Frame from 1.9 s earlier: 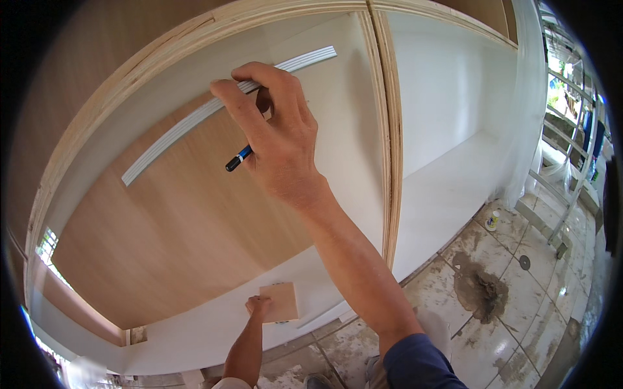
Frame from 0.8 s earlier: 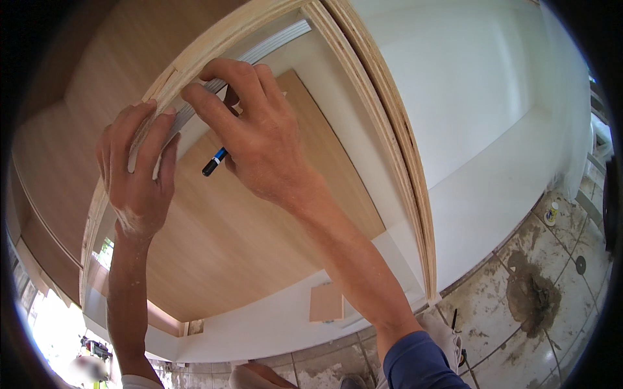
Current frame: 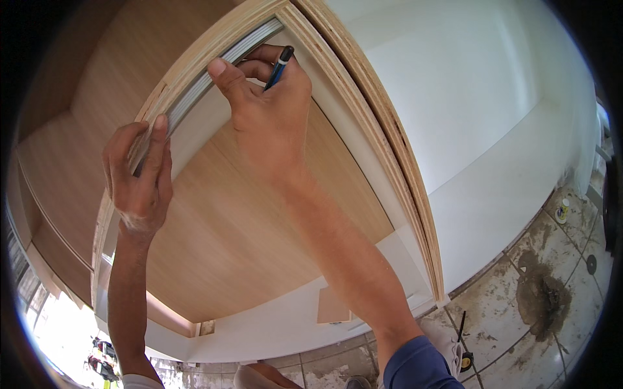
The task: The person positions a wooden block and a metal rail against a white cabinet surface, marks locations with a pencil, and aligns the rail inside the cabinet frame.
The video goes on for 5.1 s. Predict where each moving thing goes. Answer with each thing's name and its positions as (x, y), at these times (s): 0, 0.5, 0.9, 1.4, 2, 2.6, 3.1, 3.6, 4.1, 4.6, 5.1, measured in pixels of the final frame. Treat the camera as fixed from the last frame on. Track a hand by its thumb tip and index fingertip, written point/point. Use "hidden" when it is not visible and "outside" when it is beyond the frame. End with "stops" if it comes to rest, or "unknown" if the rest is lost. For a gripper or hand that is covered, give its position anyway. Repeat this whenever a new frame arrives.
blue pencil: (274, 79) (277, 74) (277, 73) (279, 75) (286, 70) (289, 66) (289, 65) (288, 64) (284, 64) (289, 74) (277, 83)
left hand: (159, 144)/(166, 116) (163, 139)/(165, 117) (166, 140)/(170, 119) (163, 140)/(170, 120) (162, 139)/(171, 118) (166, 137)/(173, 117) (166, 138)/(164, 119) (165, 140)/(138, 114) (193, 98)/(177, 70) (198, 93)/(177, 72) (194, 98)/(177, 78)
right hand: (217, 61)/(236, 68) (216, 59)/(239, 72) (215, 62)/(238, 75) (216, 59)/(238, 71) (224, 56)/(241, 67) (232, 50)/(245, 68) (230, 54)/(245, 67) (228, 46)/(239, 65) (227, 52)/(237, 63) (238, 48)/(242, 57) (309, 80)/(284, 82)

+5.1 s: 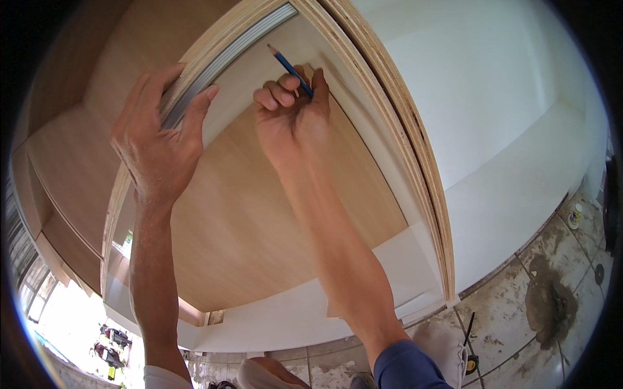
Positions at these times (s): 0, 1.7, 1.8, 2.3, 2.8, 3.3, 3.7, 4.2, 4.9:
blue pencil: (293, 72) (299, 48) (299, 49) (254, 86) (292, 85) (292, 80) (297, 73) (297, 73) (301, 70)
left hand: (206, 86)/(189, 67) (206, 91)/(189, 71) (208, 92)/(190, 72) (206, 90)/(189, 71) (208, 90)/(191, 66) (207, 91)/(187, 66) (207, 89)/(188, 65) (207, 90)/(187, 68) (201, 99)/(183, 68)
right hand: (325, 70)/(300, 71) (319, 45)/(309, 50) (319, 44)/(309, 50) (272, 73)/(259, 79) (253, 42)/(260, 48) (249, 42)/(254, 52) (250, 36)/(259, 47) (249, 36)/(258, 48) (251, 31)/(262, 40)

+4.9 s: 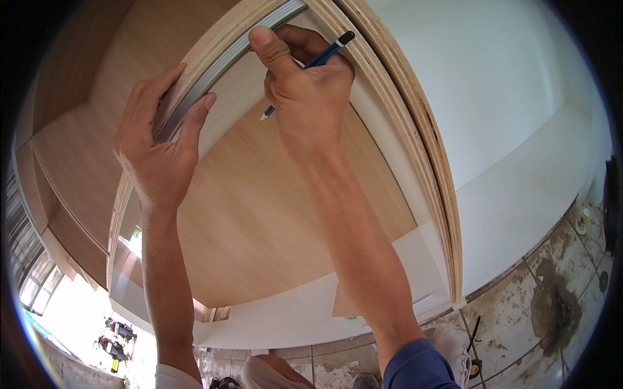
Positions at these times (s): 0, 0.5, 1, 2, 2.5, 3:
left hand: (208, 97)/(189, 65) (193, 109)/(175, 82) (189, 114)/(171, 91) stops

